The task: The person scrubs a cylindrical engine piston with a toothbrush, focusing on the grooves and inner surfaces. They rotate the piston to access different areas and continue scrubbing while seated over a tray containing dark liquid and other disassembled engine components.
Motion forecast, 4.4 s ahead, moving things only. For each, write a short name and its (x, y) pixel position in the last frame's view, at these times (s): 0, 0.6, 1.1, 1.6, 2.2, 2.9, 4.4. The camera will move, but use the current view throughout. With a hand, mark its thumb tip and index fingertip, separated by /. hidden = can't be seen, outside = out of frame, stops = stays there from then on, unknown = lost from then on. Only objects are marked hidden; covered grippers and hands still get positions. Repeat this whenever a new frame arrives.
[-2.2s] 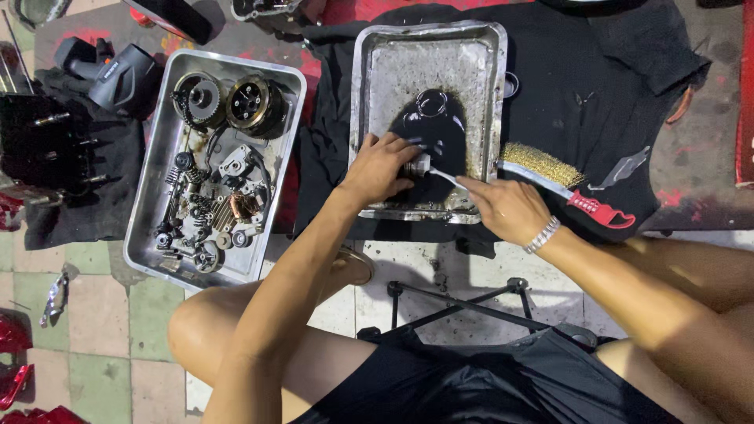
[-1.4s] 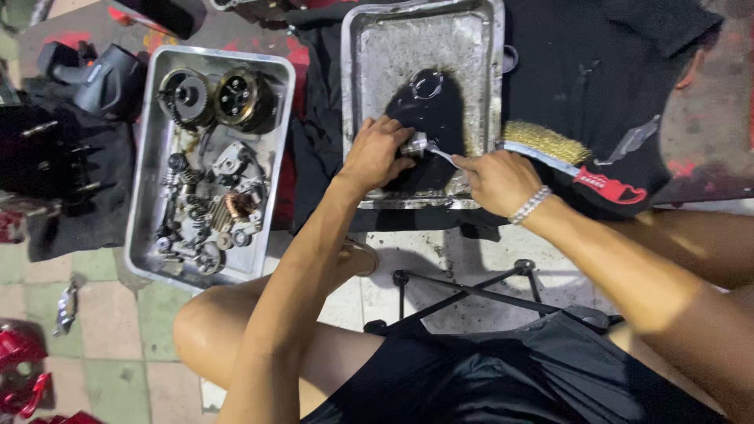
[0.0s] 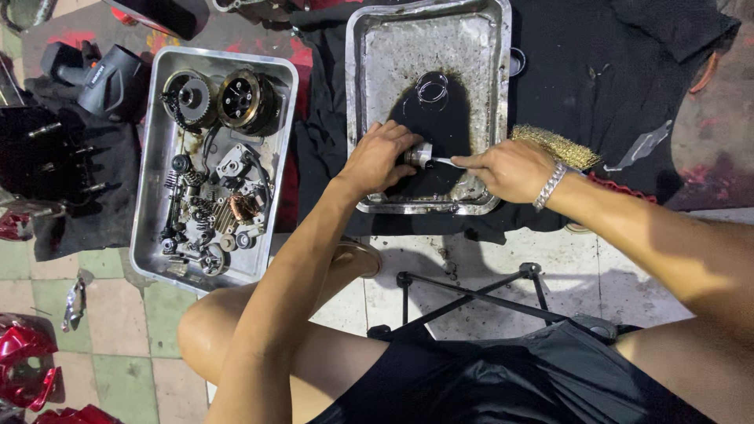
white toothbrush: (452, 161) (449, 172) (451, 168) (454, 167) (460, 151) (457, 168) (459, 178)
right hand: (476, 173)/(455, 164) (466, 183)/(449, 167) (465, 180)/(451, 166) (474, 180)/(452, 166) (500, 165)/(461, 151) (467, 170)/(457, 169) (467, 179)/(450, 175)

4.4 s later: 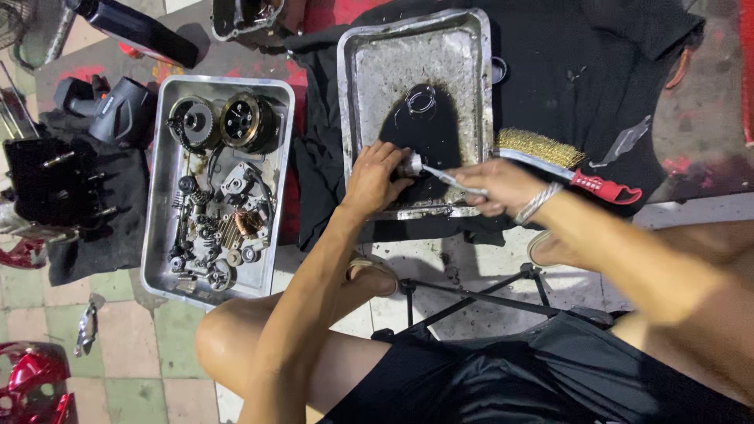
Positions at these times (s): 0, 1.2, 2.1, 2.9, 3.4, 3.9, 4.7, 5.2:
cylindrical metal engine piston: (410, 165) (398, 165) (409, 162) (406, 164) (412, 169) (415, 171) (420, 172) (428, 175)
white toothbrush: (450, 180) (451, 170) (448, 166) (446, 174) (427, 185) (429, 183) (447, 179) (441, 189)
left hand: (409, 184)/(409, 151) (402, 184)/(389, 151) (403, 182)/(402, 144) (412, 183)/(396, 152) (409, 188)/(401, 157) (412, 188)/(404, 158) (416, 190)/(405, 161) (422, 196)/(413, 166)
right hand: (458, 181)/(441, 178) (468, 189)/(464, 171) (464, 186)/(457, 167) (468, 199)/(466, 180) (449, 201)/(433, 187) (457, 196)/(434, 182) (474, 190)/(458, 179) (452, 207)/(446, 194)

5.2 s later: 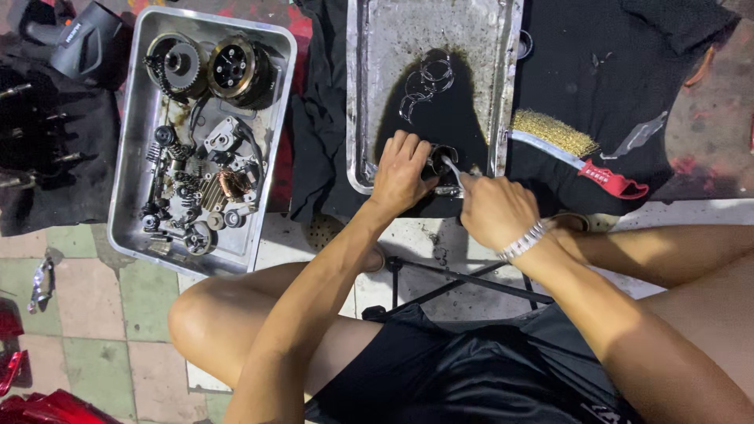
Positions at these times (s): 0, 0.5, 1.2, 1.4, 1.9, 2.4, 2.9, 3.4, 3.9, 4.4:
white toothbrush: (459, 178) (465, 181) (464, 173) (473, 161) (470, 173) (472, 180) (472, 183) (468, 184) (467, 179) (456, 186)
right hand: (471, 198)/(463, 183) (480, 204)/(471, 188) (484, 192)/(467, 170) (497, 176)/(476, 158) (489, 186)/(473, 172) (489, 199)/(480, 188) (482, 198)/(475, 185) (488, 204)/(474, 188) (497, 198)/(468, 178) (465, 205)/(469, 210)

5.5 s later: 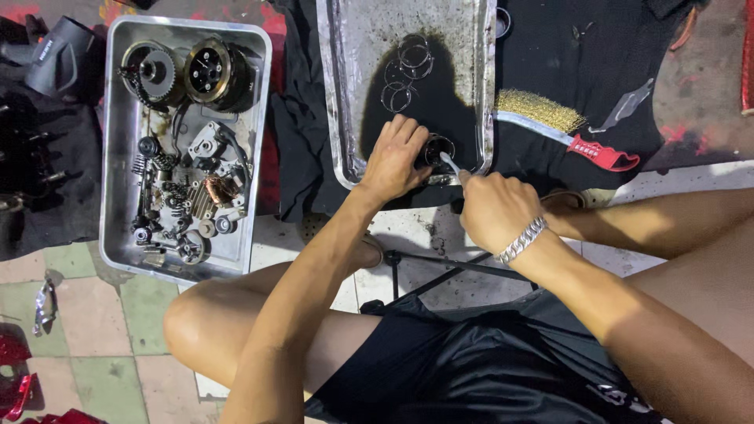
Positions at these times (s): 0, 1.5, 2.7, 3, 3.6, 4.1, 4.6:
cylindrical metal engine piston: (437, 150) (406, 140) (419, 143) stops
white toothbrush: (456, 170) (461, 162) (441, 155) (444, 156) stops
left hand: (427, 173)/(426, 138) (410, 160)/(403, 120) (413, 161)/(425, 125) (414, 166)/(424, 125) (418, 162)/(423, 120) (415, 164)/(423, 120) (411, 163)/(427, 122)
right hand: (475, 201)/(467, 179) (477, 185)/(468, 159) (461, 180)/(451, 155) (462, 180)/(452, 155) (458, 182)/(452, 155) (475, 193)/(461, 165) (480, 182)/(455, 162)

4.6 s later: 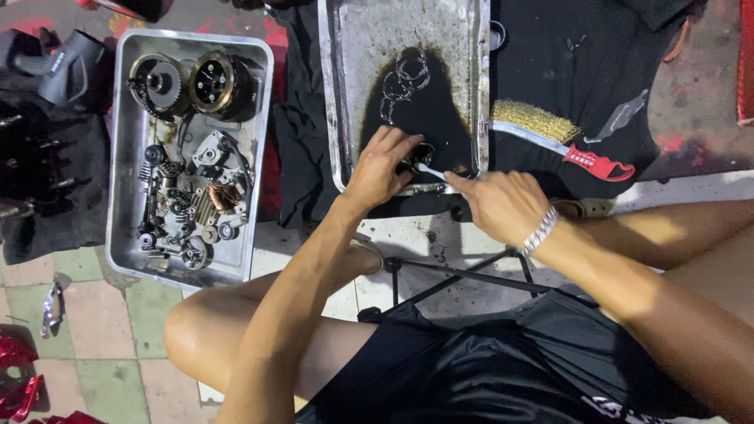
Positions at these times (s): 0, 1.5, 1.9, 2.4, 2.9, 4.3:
white toothbrush: (441, 174) (452, 143) (452, 150) (453, 153) (460, 152) (458, 151)
right hand: (473, 195)/(448, 175) (480, 156)/(444, 138) (468, 156)/(444, 145) (477, 164)/(466, 152) (476, 165)/(450, 146) (484, 164)/(452, 146)

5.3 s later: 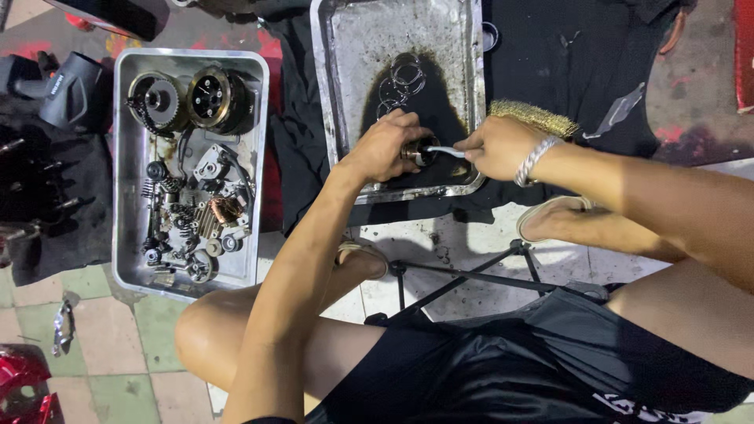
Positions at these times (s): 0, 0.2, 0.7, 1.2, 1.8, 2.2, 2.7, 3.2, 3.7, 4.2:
cylindrical metal engine piston: (421, 151) (422, 152) (415, 153) (421, 150) (410, 152) (406, 152) (404, 154) (405, 161) (409, 157) (407, 155)
white toothbrush: (454, 152) (455, 136) (452, 153) (446, 154) (473, 153) (462, 146) (440, 160) (435, 167) (441, 158) (433, 160)
left hand: (413, 173)/(430, 132) (411, 173)/(429, 132) (408, 174)/(423, 133) (415, 174)/(424, 132) (409, 173)/(411, 132) (406, 172)/(399, 130) (405, 175)/(406, 135) (404, 176)/(411, 138) stops
right hand: (468, 156)/(453, 149) (474, 147)/(449, 132) (476, 162)/(459, 150) (472, 168)/(453, 148) (495, 172)/(483, 153) (481, 161)/(472, 143) (468, 175)/(451, 157) (450, 172)/(441, 170) (483, 172)/(451, 155) (475, 167)/(452, 158)

